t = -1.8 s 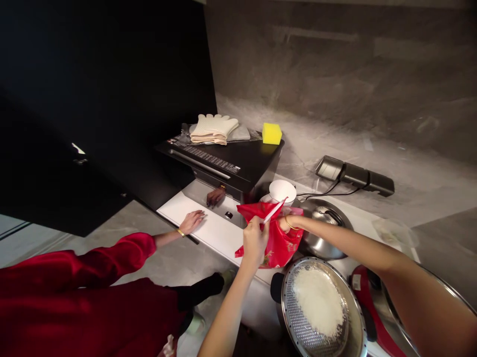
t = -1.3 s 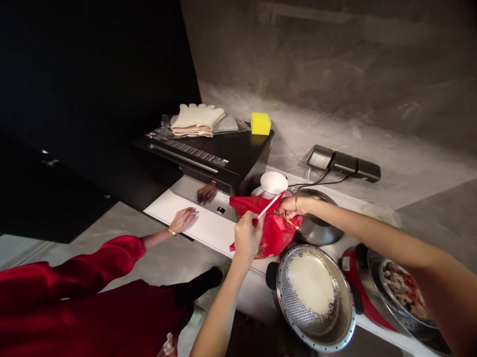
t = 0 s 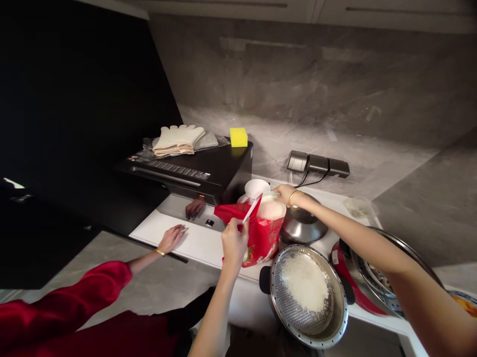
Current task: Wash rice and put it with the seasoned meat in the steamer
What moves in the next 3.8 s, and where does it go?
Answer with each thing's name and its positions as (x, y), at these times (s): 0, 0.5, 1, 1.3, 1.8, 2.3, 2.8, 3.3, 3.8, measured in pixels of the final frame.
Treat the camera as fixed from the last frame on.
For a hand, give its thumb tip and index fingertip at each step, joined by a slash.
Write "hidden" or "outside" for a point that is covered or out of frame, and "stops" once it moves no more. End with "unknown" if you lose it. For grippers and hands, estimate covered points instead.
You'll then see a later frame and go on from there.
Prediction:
small pale green bowl: (271, 206) (273, 205) (277, 202) (290, 213) (316, 255) (316, 281) (322, 289) (294, 198) (263, 206)
left hand: (245, 221)/(243, 225) (243, 221)/(242, 226) (243, 221)/(241, 226) (244, 221)/(241, 224) (250, 222)/(247, 218) (268, 275)/(271, 269) (269, 282)/(274, 278) (259, 224)/(257, 219) (227, 210)/(226, 213)
right hand: (276, 199)/(271, 198) (281, 197)/(273, 196) (282, 198)/(278, 193) (298, 208)/(291, 203) (329, 262)/(328, 254) (321, 294)/(325, 280) (333, 307)/(331, 291) (302, 210)/(309, 191) (262, 211)/(261, 206)

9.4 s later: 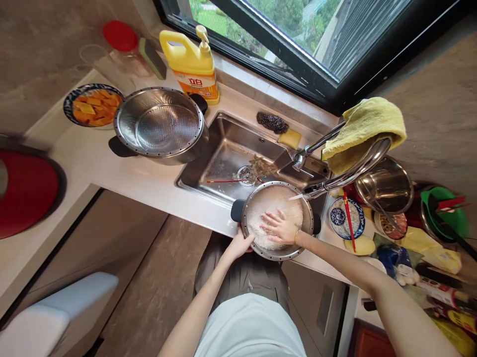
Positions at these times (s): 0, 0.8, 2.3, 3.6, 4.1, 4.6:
right hand: (269, 232)/(262, 218) (269, 228)/(264, 213) (263, 230)/(263, 209) (265, 213)/(263, 202) (266, 229)/(266, 210) (268, 215)/(267, 218)

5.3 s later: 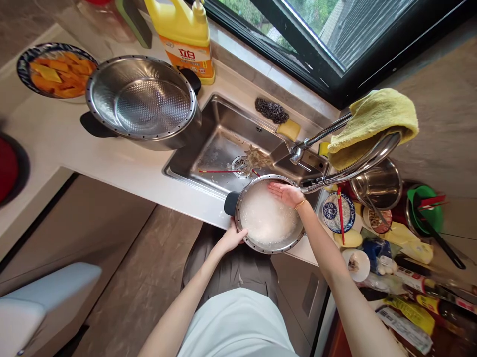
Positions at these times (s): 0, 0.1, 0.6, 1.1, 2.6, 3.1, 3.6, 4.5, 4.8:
right hand: (279, 187)/(268, 185) (279, 185)/(266, 187) (253, 225)/(253, 206) (275, 224)/(271, 211) (253, 214)/(250, 202) (270, 227)/(270, 215) (262, 203)/(260, 193) (255, 226)/(248, 208) (266, 210)/(267, 199)

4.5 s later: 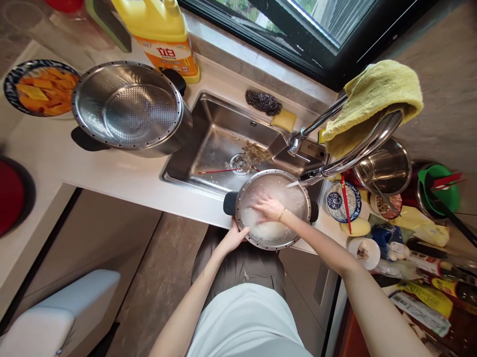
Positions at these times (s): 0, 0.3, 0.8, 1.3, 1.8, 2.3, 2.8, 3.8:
perforated steel steamer pot with rice: (272, 209) (273, 209) (272, 209) (272, 210) (270, 207) (264, 206) (261, 206) (247, 206)
left hand: (251, 227)/(241, 214) (251, 227)/(241, 213) (251, 228)/(240, 214) (250, 228)/(240, 214) (246, 220)/(239, 212) (235, 214)/(233, 211) (228, 209)/(227, 208) (212, 196)/(210, 201)
right hand: (257, 223)/(249, 206) (267, 206)/(267, 195) unknown

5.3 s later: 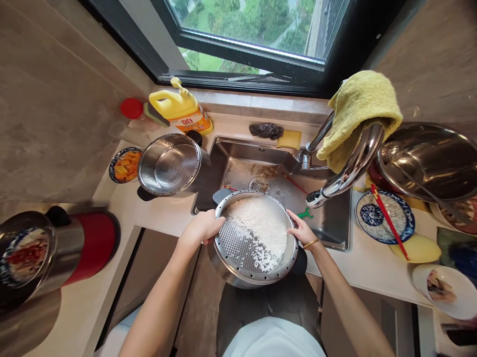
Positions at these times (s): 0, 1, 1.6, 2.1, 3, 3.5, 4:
perforated steel steamer pot with rice: (255, 237) (253, 239) (254, 240) (254, 239) (289, 239) stops
left hand: (222, 222)/(219, 229) (219, 220)/(214, 232) (220, 220)/(216, 230) (221, 219)/(216, 232) (254, 245)/(255, 235) (259, 249)/(258, 238) (259, 250)/(255, 236)
right hand: (289, 231)/(285, 210) (287, 233)/(283, 211) (286, 234)/(282, 212) (286, 235)/(282, 213) (321, 222)/(314, 204) (316, 171)/(313, 169) (301, 216)/(305, 207)

